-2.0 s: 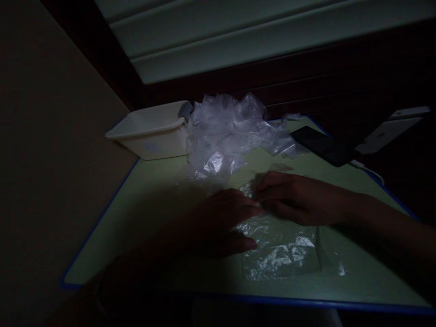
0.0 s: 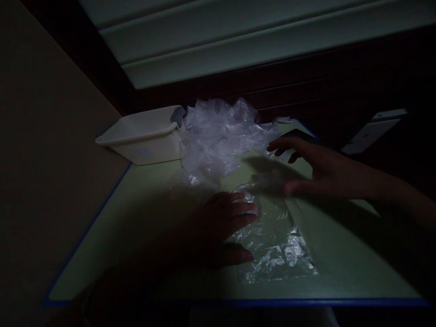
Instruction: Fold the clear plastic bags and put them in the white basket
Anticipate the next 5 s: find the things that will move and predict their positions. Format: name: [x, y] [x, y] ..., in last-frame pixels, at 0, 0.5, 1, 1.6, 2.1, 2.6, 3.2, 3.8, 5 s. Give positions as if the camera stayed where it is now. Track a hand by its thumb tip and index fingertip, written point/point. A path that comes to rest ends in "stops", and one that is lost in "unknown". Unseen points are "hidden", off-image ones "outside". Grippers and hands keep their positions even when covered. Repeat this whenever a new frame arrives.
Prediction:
right hand: [278, 187]/[268, 149] [284, 194]/[254, 165] [288, 228]/[285, 239] [267, 209]/[276, 204] [279, 200]/[265, 191] [283, 195]/[288, 203] [295, 201]/[280, 196] [270, 177]/[274, 165] [267, 204]/[265, 207]

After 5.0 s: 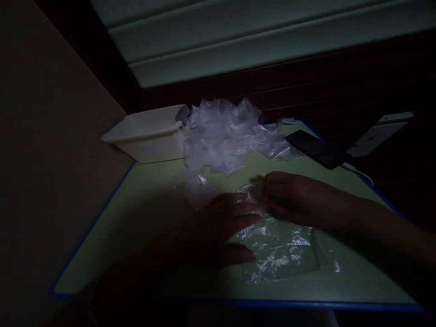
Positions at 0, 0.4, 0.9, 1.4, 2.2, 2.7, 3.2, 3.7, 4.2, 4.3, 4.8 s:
right hand: [271, 205]/[269, 208] [275, 212]/[263, 216] [273, 211]/[262, 215] [274, 216]/[264, 218] [277, 213]/[268, 218] [272, 163]/[263, 169] [273, 148]/[259, 162] [273, 152]/[269, 155] [305, 190]/[347, 207] [303, 199]/[341, 213] [301, 207]/[330, 224]

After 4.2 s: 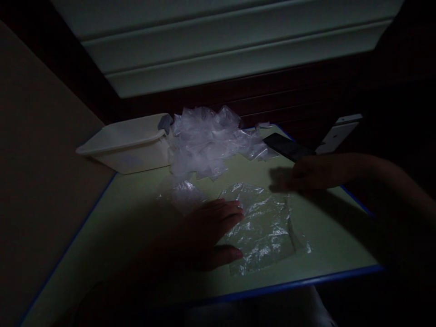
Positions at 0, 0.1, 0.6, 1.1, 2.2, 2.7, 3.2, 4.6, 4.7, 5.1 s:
right hand: [281, 186]/[314, 196] [280, 193]/[310, 202] [279, 201]/[304, 213] [277, 201]/[283, 211] [287, 234]/[273, 229] [247, 190]/[256, 193] [248, 196]/[251, 199] [263, 186]/[237, 175] [256, 183]/[234, 174] [258, 183]/[252, 182]

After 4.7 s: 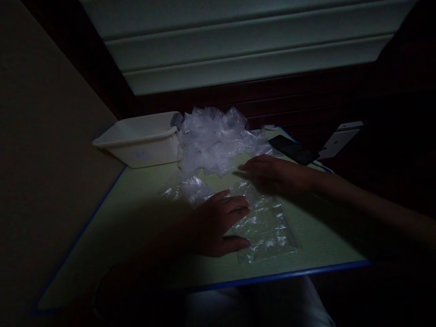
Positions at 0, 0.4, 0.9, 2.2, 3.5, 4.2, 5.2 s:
left hand: [248, 248]/[254, 212] [248, 246]/[254, 212] [249, 248]/[255, 212] [260, 241]/[261, 206] [268, 230]/[269, 204] [267, 232]/[269, 204] [264, 232]/[266, 203]
right hand: [262, 180]/[241, 171] [263, 180]/[257, 179] [273, 198]/[267, 195] [272, 214]/[263, 203] [276, 199]/[265, 193] [280, 183]/[277, 184] [273, 187]/[285, 203]

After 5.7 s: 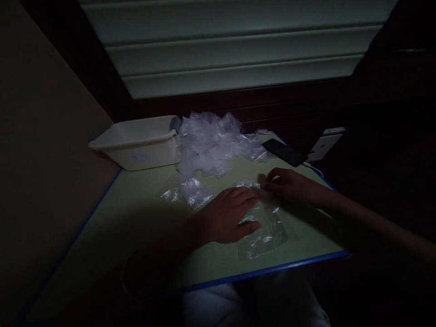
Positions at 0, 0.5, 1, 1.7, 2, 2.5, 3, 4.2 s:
left hand: [261, 228]/[261, 202] [260, 224]/[262, 203] [252, 216]/[256, 209] [243, 203]/[238, 213] [237, 190]/[239, 197] [244, 192]/[238, 182] [238, 192]/[236, 186] [238, 200]/[245, 187]
right hand: [261, 184]/[266, 186] [265, 186]/[264, 182] [267, 186]/[260, 175] [246, 194]/[242, 179] [246, 199]/[240, 185] [249, 198]/[243, 184] [256, 193]/[247, 175] [263, 210]/[250, 188]

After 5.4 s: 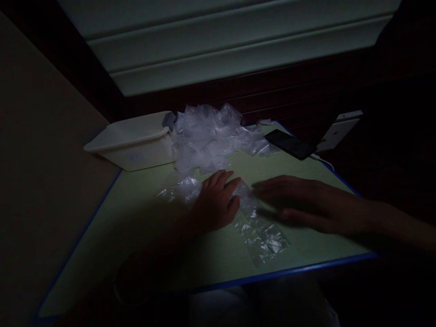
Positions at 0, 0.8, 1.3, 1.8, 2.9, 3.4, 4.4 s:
left hand: [237, 198]/[241, 180] [238, 198]/[235, 175] [240, 197]/[235, 173] [218, 211]/[221, 200] [222, 201]/[223, 197] [226, 198]/[237, 196] [228, 200]/[236, 202]
right hand: [286, 220]/[258, 199] [262, 187]/[243, 171] [252, 201]/[239, 200] [252, 202]/[241, 201] [252, 203]/[236, 199] [254, 206]/[235, 200] [257, 208]/[238, 203]

